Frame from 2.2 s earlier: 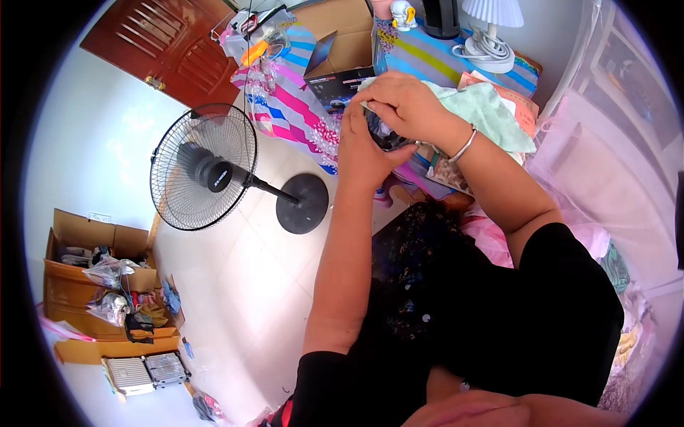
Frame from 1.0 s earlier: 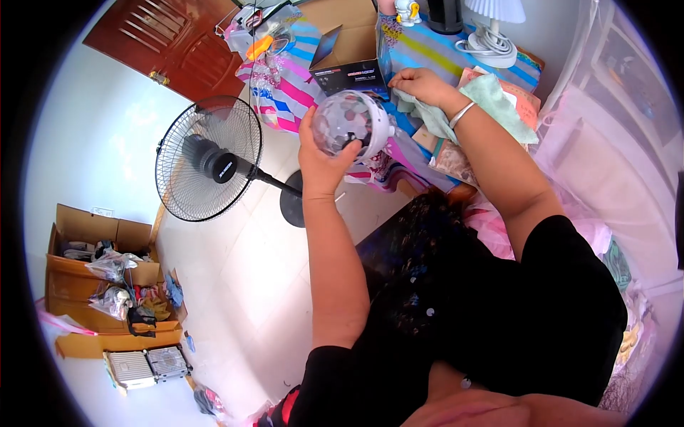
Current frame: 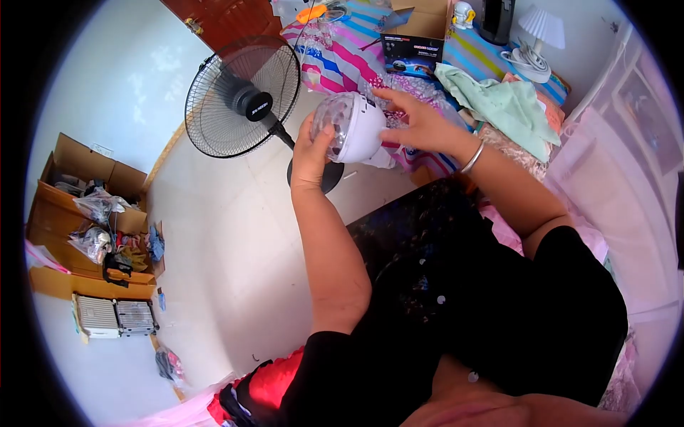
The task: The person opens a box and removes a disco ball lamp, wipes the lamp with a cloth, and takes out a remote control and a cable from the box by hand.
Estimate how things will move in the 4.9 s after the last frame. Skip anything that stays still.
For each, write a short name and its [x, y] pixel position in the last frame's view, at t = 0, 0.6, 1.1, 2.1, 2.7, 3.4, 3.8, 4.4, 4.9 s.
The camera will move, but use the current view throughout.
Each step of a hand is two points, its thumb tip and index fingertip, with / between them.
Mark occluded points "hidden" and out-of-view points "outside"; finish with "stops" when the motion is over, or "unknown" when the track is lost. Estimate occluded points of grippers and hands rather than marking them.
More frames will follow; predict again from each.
white disco ball lamp: [351, 127] [350, 150] [353, 196] [357, 215] [371, 215] [387, 216] [419, 227] [412, 209] [394, 208]
left hand: [331, 123]/[320, 111] [316, 144]/[321, 135] [318, 173]/[334, 184] [324, 186]/[341, 199] [344, 185]/[350, 206] [367, 191]/[364, 200] [411, 218]/[399, 204] [415, 236]/[389, 185] [400, 232]/[368, 188]
right hand: [382, 136]/[376, 93] [361, 180]/[367, 113] [364, 205]/[358, 160] [373, 208]/[363, 186] [381, 217]/[376, 186] [391, 211]/[388, 190] [421, 215]/[410, 207] [424, 185]/[410, 197] [460, 138]/[459, 117]

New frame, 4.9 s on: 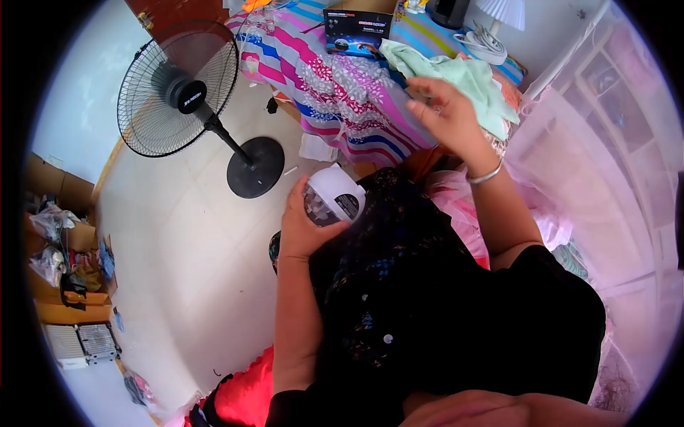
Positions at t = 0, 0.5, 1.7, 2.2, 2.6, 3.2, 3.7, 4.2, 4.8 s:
white disco ball lamp: [333, 197] [332, 201] [346, 208] [362, 210] [347, 196] [362, 210] [361, 202] [361, 194] [357, 198]
light green cloth: [462, 81] [452, 53] [377, 213] [387, 197] [391, 192] [388, 214] [401, 189] [397, 210] [395, 205]
left hand: [343, 224]/[304, 176] [342, 229]/[303, 180] [360, 235]/[327, 182] [369, 238]/[345, 183] [358, 226]/[320, 174] [371, 237]/[348, 184] [370, 234]/[342, 179] [369, 224]/[336, 172] [367, 229]/[332, 175]
right hand: [407, 111]/[407, 89] [486, 33]/[478, 32] [361, 201]/[352, 174] [371, 168]/[365, 166] [390, 158]/[368, 163] [368, 192]/[360, 177] [396, 157]/[378, 164] [381, 170]/[362, 179] [382, 170]/[370, 172]

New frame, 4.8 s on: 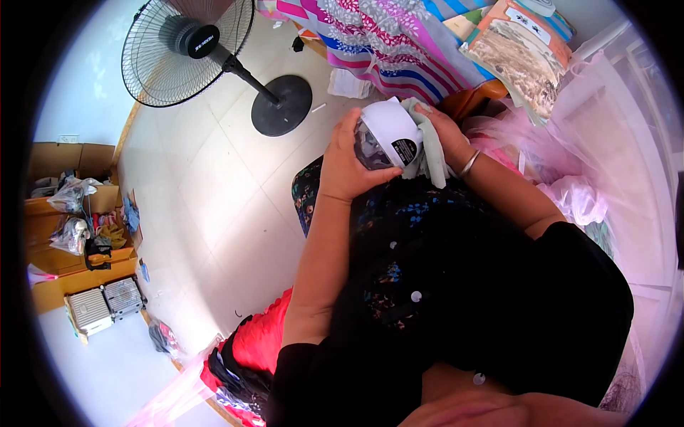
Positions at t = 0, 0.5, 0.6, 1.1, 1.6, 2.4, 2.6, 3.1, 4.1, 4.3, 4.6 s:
white disco ball lamp: [386, 136] [398, 140] [398, 139] [391, 134] [383, 135] [390, 136] [394, 134] [411, 123] [398, 126] [396, 130] [392, 135]
light green cloth: [429, 146] [434, 148] [435, 148] [425, 149] [423, 149] [430, 157] [433, 157] [444, 157] [440, 156] stops
left hand: [396, 171]/[357, 109] [406, 176]/[374, 111] [404, 174]/[374, 110] [401, 168]/[369, 109] [396, 166]/[357, 110] [396, 169]/[384, 114] [399, 168]/[393, 114] [421, 151]/[405, 99] [408, 136]/[375, 91] [404, 124]/[368, 95] [383, 110]/[363, 102]
right hand: [415, 107]/[402, 109] [412, 101]/[397, 112] [411, 100]/[399, 108] [413, 101]/[401, 107] [404, 126]/[402, 107] [409, 106]/[398, 117] [412, 108]/[395, 119] [428, 95]/[395, 101] [420, 101]/[393, 113] [418, 105]/[392, 118] [414, 109]/[393, 122]

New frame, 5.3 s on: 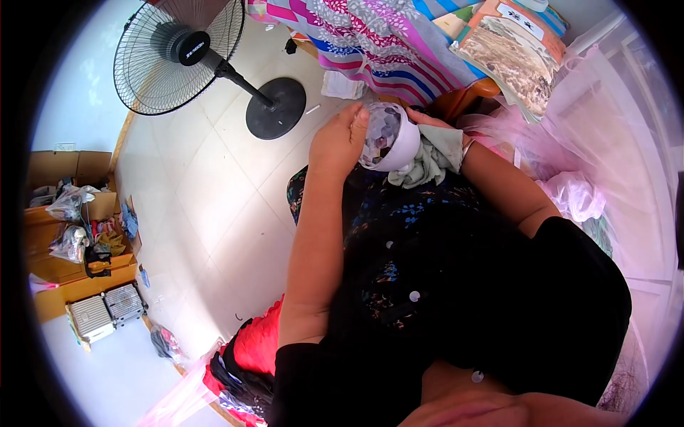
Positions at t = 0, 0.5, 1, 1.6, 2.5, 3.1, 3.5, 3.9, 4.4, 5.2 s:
left hand: [365, 112]/[358, 107] [366, 114]/[360, 104] [365, 115]/[359, 105] [398, 148]/[373, 100] [397, 137]/[363, 104] [396, 134]/[359, 106] [393, 126]/[357, 105] [390, 124]/[353, 107] [389, 124]/[350, 110] [379, 117]/[347, 116]

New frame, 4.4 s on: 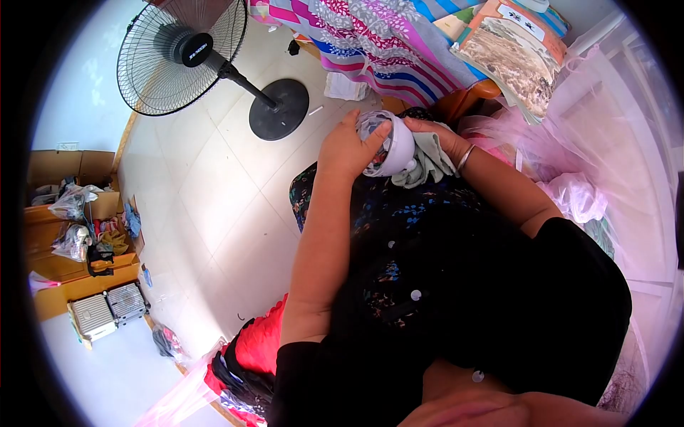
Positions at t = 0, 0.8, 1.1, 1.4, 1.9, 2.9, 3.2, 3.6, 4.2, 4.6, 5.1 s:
white disco ball lamp: [385, 143] [381, 144] [380, 146] [379, 158] [383, 173] [379, 181] [379, 181] [383, 179] [386, 173] stops
light green cloth: [430, 159] [430, 160] [430, 161] [431, 159] [434, 161] [420, 135] [425, 137] [416, 150] [425, 148] [424, 135] [515, 52]
left hand: [390, 126]/[352, 112] [380, 118]/[348, 117] [375, 118]/[347, 121] [373, 129]/[354, 137] [369, 143]/[365, 147] [369, 145]/[368, 157] [368, 145]/[365, 156] [371, 146]/[367, 153] [375, 146]/[367, 148] stops
right hand: [404, 116]/[385, 130] [405, 118]/[384, 131] [403, 120]/[384, 133] [397, 125]/[381, 136] [390, 139]/[383, 145] [403, 186]/[387, 169] [405, 192]/[393, 184] [386, 154]/[380, 145] [392, 135]/[388, 130] [411, 125]/[399, 104] [518, 14]/outside

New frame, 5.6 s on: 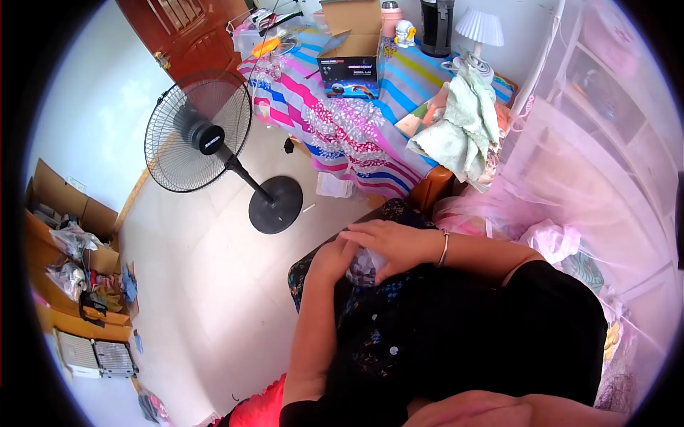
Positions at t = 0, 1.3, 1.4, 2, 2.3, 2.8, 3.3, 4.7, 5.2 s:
white disco ball lamp: [364, 264] [365, 241] [365, 242] [367, 235] [366, 240] [365, 242] [369, 239] [400, 85] [399, 90]
black and blue cardboard box: [351, 59] [351, 59] [351, 59] [353, 59] [346, 71] [342, 87] [330, 103] [336, 184] [352, 203]
left hand: [356, 237]/[351, 238] [327, 176]/[322, 162] [329, 148]/[323, 133] [361, 81]/[356, 61] [351, 98]/[346, 91] [343, 118]/[342, 105] [326, 138]/[326, 123] [318, 225]/[320, 210] [326, 245]/[328, 233]
right hand: [379, 274]/[346, 231] [375, 239]/[355, 219] [375, 240]/[354, 220] [376, 231]/[356, 216] [376, 237]/[356, 220] [374, 237]/[355, 221] [379, 245]/[363, 213] [408, 78]/[412, 57] [408, 71]/[399, 58]

